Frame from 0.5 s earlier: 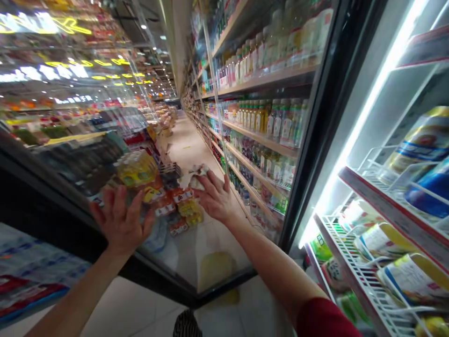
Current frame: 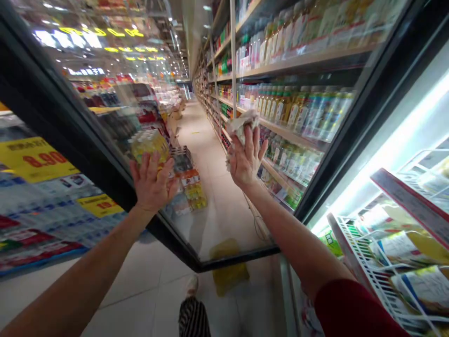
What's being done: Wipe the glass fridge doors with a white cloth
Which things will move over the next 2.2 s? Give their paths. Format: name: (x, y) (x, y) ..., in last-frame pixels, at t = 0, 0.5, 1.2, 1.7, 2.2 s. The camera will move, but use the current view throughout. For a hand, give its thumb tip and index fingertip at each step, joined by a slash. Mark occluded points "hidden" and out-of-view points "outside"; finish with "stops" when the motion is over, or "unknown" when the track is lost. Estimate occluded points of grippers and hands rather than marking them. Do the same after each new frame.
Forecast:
white cloth: (242, 128) (294, 129) (255, 122) (240, 127) (214, 143)
black-framed glass fridge door: (207, 117) (221, 99) (213, 96) (202, 108) (204, 105)
right hand: (236, 152)/(234, 133) (266, 145)/(277, 128) (243, 142)/(240, 128) (227, 150)/(228, 135) (207, 158)/(209, 139)

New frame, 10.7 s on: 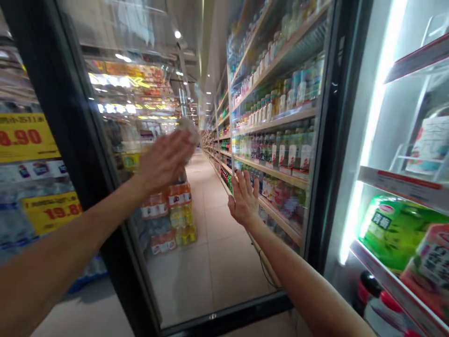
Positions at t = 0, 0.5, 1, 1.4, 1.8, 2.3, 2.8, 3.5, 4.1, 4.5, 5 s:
white cloth: (186, 132) (140, 111) (132, 109) (197, 155) (292, 160) (284, 172) (282, 182) (200, 207) (230, 205) (214, 205) (202, 197)
left hand: (185, 159)/(188, 142) (174, 154)/(170, 133) (177, 155)/(175, 132) (171, 188)/(158, 162) (176, 185)/(168, 161) (174, 185)/(166, 161) (179, 207)/(169, 188) (179, 205)/(170, 186) unknown
right hand: (231, 196)/(232, 177) (231, 196)/(232, 177) (232, 196)/(232, 177) (171, 186)/(171, 162) (273, 161)/(282, 146) (268, 176)/(282, 159) (261, 191)/(274, 175) (208, 219)/(198, 209) (227, 219)/(221, 210) (217, 220)/(210, 210) (206, 215)/(197, 206)

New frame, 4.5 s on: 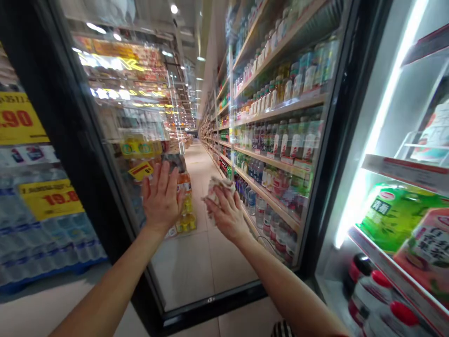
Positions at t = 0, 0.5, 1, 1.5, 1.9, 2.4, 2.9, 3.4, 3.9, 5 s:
white cloth: (220, 191) (208, 183) (213, 183) (245, 177) (280, 166) (286, 170) (295, 167) (302, 162) (296, 161) (304, 155)
right hand: (222, 205)/(216, 195) (212, 200)/(203, 191) (216, 200)/(209, 189) (237, 197)/(235, 184) (257, 182)/(261, 166) (264, 182)/(269, 165) (274, 177)/(280, 161) (278, 171)/(285, 156) (276, 170)/(282, 155) (283, 165)/(291, 149)

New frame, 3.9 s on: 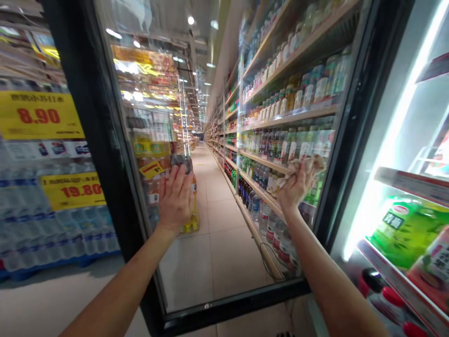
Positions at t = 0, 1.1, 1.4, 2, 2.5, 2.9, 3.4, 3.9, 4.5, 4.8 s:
white cloth: (306, 168) (314, 163) (236, 169) (161, 124) (194, 143) (201, 148) (213, 159) (222, 186) (225, 227) (176, 161)
left hand: (192, 190)/(194, 173) (191, 190)/(194, 173) (216, 189)/(215, 167) (197, 155)/(188, 135) (210, 177)/(219, 160) (211, 188)/(221, 175) (218, 191)/(221, 179) (216, 205)/(224, 198) (211, 232)/(221, 227) (188, 189)/(190, 178)
right hand: (285, 176)/(292, 162) (293, 172)/(301, 157) (230, 187)/(235, 164) (266, 180)/(275, 161) (267, 181)/(273, 162) (265, 180)/(271, 162) stops

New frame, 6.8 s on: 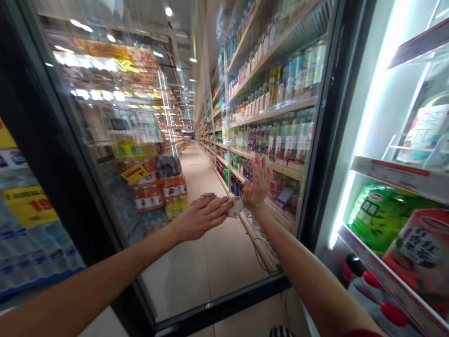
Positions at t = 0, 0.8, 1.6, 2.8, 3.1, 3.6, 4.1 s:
white cloth: (226, 205) (200, 181) (163, 121) (209, 225) (144, 159) (211, 178) (216, 158)
left hand: (215, 211)/(226, 204) (196, 200)/(204, 191) (184, 160)/(188, 145) (190, 225)/(203, 221) (160, 193)/(165, 177) (207, 197)/(217, 186) (218, 184)/(224, 162)
right hand: (247, 181)/(252, 160) (246, 180)/(250, 160) (246, 181)/(250, 160) (246, 181)/(248, 161) (246, 179)/(246, 161) (246, 180)/(246, 163) (232, 187)/(230, 167)

